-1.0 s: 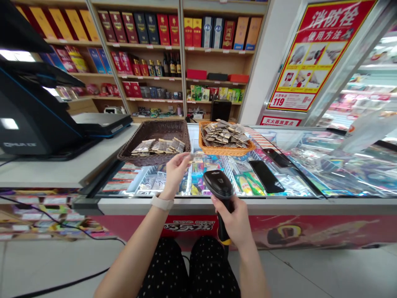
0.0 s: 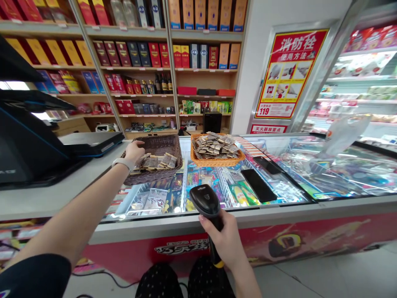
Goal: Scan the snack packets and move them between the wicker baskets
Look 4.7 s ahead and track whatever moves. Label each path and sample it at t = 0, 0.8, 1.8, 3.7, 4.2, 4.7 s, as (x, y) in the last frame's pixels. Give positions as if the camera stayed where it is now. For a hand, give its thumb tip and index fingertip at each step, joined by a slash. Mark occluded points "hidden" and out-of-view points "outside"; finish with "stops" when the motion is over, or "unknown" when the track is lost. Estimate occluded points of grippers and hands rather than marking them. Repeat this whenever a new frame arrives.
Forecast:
black handheld barcode scanner: (207, 204) (239, 204) (203, 201) (167, 187) (204, 191) (232, 196)
small clear snack packet: hidden (201, 146) (192, 179) (142, 159) hidden hidden
right hand: (200, 215)/(200, 223) (234, 210)/(230, 217) (196, 209)/(201, 220) (158, 197)/(160, 204) (198, 200)/(196, 200) (227, 204)/(222, 204)

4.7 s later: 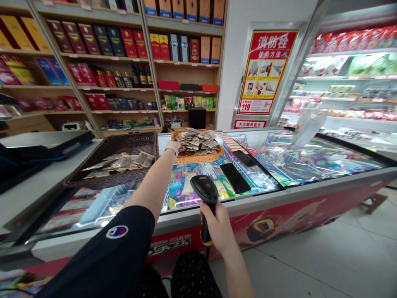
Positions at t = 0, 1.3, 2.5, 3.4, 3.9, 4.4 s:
black handheld barcode scanner: (206, 192) (175, 208) (143, 178) (181, 183) (209, 191) (197, 192)
small clear snack packet: hidden (161, 176) (112, 142) hidden hidden hidden
small clear snack packet: hidden hidden hidden hidden (190, 141) (180, 152)
right hand: (200, 201)/(197, 201) (166, 220)/(170, 222) (130, 189)/(138, 194) (175, 192)/(174, 192) (204, 197)/(201, 205) (192, 201)/(189, 203)

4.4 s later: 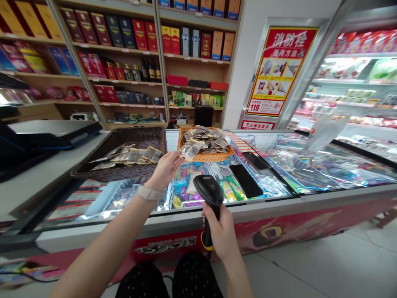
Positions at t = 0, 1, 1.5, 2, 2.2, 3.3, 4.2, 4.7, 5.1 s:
black handheld barcode scanner: (210, 193) (187, 206) (181, 193) (143, 180) (155, 179) (221, 183) (194, 195) stops
small clear snack packet: (191, 149) (173, 174) (163, 164) (131, 152) (131, 152) hidden hidden hidden hidden
left hand: (183, 151)/(178, 154) (172, 186)/(162, 175) (160, 176)/(154, 168) (131, 143)/(127, 144) (134, 144)/(131, 143) unknown
right hand: (205, 202)/(200, 203) (180, 217)/(180, 211) (171, 205)/(172, 202) (132, 191)/(138, 190) (145, 188)/(148, 190) (216, 190)/(211, 188) (187, 205)/(186, 202) stops

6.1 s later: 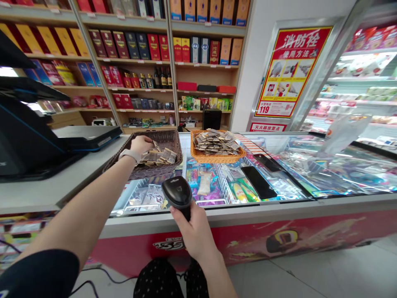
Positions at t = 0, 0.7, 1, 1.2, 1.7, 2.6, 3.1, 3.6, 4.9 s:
black handheld barcode scanner: (179, 195) (233, 187) (243, 191) (246, 191) (236, 189) (208, 199) (206, 197) (184, 198) (239, 192)
small clear snack packet: hidden hidden hidden (225, 141) (218, 149) (191, 173) (183, 165) (143, 142) hidden
left hand: (156, 147)/(152, 144) (203, 146)/(203, 149) (228, 143)/(225, 150) (228, 143)/(225, 146) (212, 149)/(206, 151) (192, 183)/(181, 182) (186, 178)/(179, 179) (140, 149)/(140, 145) (208, 145)/(208, 143)
right hand: (172, 208)/(171, 207) (227, 192)/(221, 192) (240, 196)/(233, 197) (242, 197)/(235, 198) (232, 196)/(225, 197) (202, 207)/(200, 205) (200, 205)/(198, 206) (178, 208)/(176, 216) (236, 198)/(228, 200)

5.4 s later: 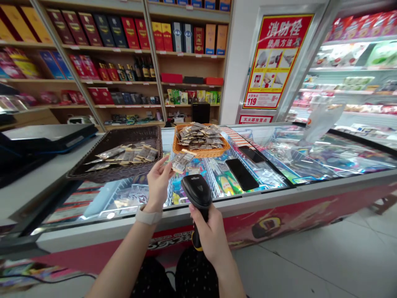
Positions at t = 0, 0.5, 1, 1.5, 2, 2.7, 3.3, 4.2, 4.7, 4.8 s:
black handheld barcode scanner: (198, 194) (188, 200) (188, 196) (184, 194) (140, 208) (198, 193) (221, 191) (188, 200) (184, 201) (185, 202)
small clear snack packet: (182, 161) (176, 168) (176, 165) (165, 162) (112, 154) hidden hidden hidden hidden hidden
small clear snack packet: hidden hidden hidden hidden hidden hidden (199, 141) (173, 169) stops
left hand: (174, 162)/(170, 156) (175, 177)/(171, 170) (173, 177)/(169, 168) (161, 175)/(156, 167) (106, 158)/(100, 152) (180, 149)/(179, 147) (200, 146)/(199, 144) (169, 179)/(165, 173) (169, 183)/(165, 174) (170, 183)/(165, 175)
right hand: (191, 204)/(187, 206) (179, 212)/(180, 210) (180, 206)/(180, 202) (175, 205)/(175, 203) (128, 226)/(129, 224) (191, 203)/(187, 202) (216, 198)/(210, 197) (181, 212)/(181, 204) (175, 213)/(178, 208) (176, 213)/(180, 208)

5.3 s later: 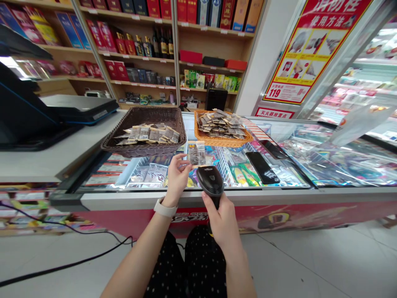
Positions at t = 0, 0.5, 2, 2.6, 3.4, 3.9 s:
black handheld barcode scanner: (211, 183) (197, 175) (249, 178) (252, 182) (226, 189) (226, 189)
small clear snack packet: (196, 153) (156, 117) hidden hidden hidden hidden
small clear snack packet: hidden hidden hidden (232, 129) (201, 162) (208, 163)
left hand: (192, 165)/(187, 157) (152, 121)/(148, 116) unknown
right hand: (204, 192)/(202, 189) (191, 186)/(186, 182) (244, 188)/(237, 181) (247, 190)/(239, 186) (219, 198)/(216, 193) (221, 198)/(217, 194)

